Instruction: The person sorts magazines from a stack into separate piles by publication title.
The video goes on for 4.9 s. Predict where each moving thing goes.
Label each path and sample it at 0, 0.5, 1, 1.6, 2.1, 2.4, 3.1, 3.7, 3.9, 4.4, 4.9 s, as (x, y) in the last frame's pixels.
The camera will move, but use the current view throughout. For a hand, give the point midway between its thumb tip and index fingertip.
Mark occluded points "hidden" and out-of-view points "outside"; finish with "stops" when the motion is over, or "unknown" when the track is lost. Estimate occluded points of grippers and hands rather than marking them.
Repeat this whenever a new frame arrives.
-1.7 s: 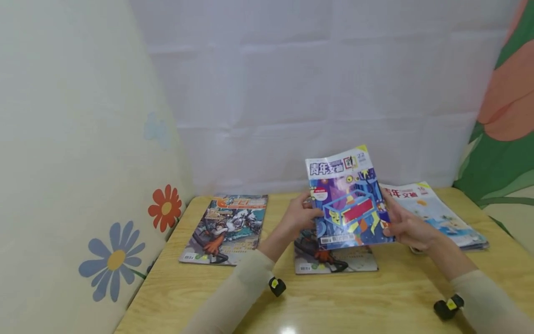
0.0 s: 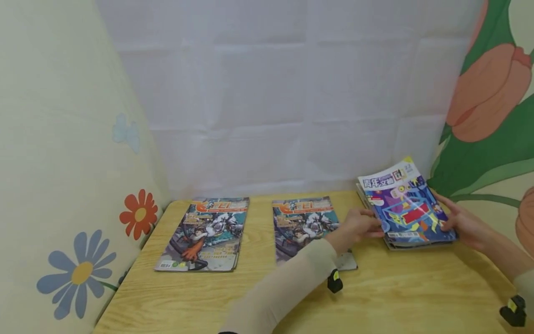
comic magazine with orange title: (310, 230) (310, 230) (310, 230) (310, 230) (310, 230) (310, 230) (310, 230) (310, 230) (307, 241) (311, 243) (310, 232)
left hand: (360, 216) (365, 219) (363, 223) (356, 221) (331, 219) (310, 221) (268, 218) (266, 220) (264, 220) (272, 232) (269, 217)
right hand: (415, 207) (413, 207) (412, 209) (393, 200) (361, 204) (346, 214) (330, 226) (329, 228) (329, 228) (329, 228) (324, 228)

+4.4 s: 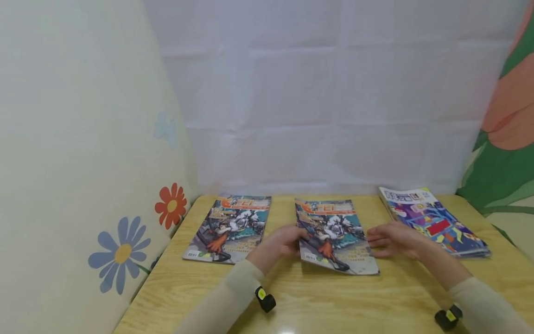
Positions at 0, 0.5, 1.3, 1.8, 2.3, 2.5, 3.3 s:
comic magazine with orange title: (334, 234) (334, 218) (328, 221) (305, 221) (276, 223) (266, 222) hidden
left hand: (292, 230) (290, 216) (281, 219) (257, 220) (230, 217) (220, 216) unknown
right hand: (350, 231) (345, 230) (342, 231) (316, 232) (285, 230) (273, 230) unknown

